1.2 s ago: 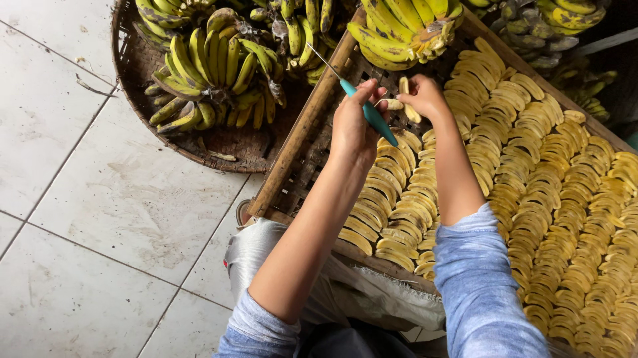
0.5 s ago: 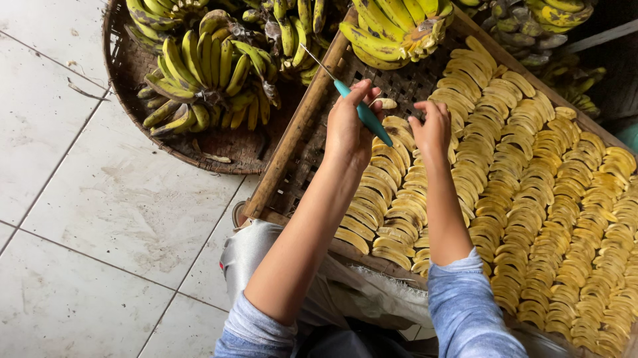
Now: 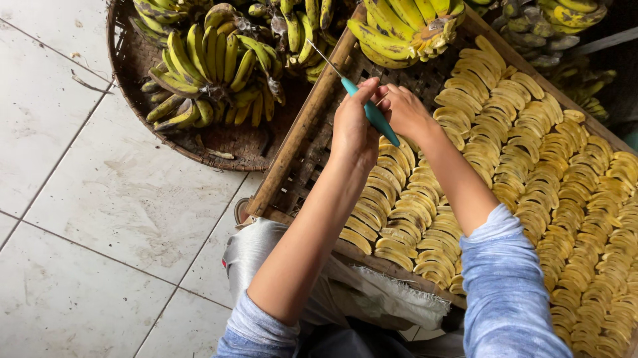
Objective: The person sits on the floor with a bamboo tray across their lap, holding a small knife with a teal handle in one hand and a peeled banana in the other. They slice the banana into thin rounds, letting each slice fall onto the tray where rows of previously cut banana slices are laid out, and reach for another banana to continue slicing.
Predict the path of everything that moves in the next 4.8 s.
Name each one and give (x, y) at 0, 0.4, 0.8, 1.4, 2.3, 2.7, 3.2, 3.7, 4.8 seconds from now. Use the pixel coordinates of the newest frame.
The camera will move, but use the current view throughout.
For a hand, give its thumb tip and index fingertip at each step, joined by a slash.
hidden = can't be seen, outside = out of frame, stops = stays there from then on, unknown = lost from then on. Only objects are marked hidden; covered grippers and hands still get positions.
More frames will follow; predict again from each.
small knife with teal handle: (364, 103) (363, 106) (365, 106) (363, 105) (304, 101) (300, 102) (307, 97) (308, 97) (300, 96)
peeled banana chunk: (410, 97) (423, 93) (435, 89) (399, 104) (336, 171) (329, 207) hidden hidden (335, 164)
left hand: (370, 81)/(375, 81) (370, 84)/(374, 84) (372, 87)/(375, 86) (370, 83)/(370, 83) (305, 73)/(311, 75) (303, 76)/(310, 75) (311, 73)/(318, 73) (312, 73)/(319, 71) (303, 71)/(312, 74)
right hand: (372, 103)/(374, 99) (363, 97)/(366, 82) (423, 84)/(435, 70) (379, 115)/(385, 96) (323, 186)/(330, 166) (334, 223)/(324, 197) (306, 223)/(290, 207) (295, 209)/(290, 188) (291, 201)/(295, 198)

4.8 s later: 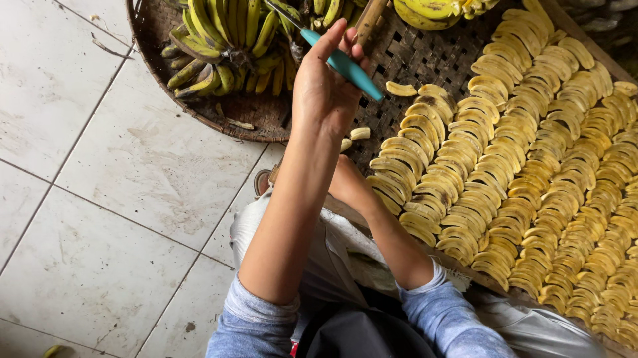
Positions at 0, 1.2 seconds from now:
right hand: (313, 170)/(318, 167) (341, 192)/(339, 183)

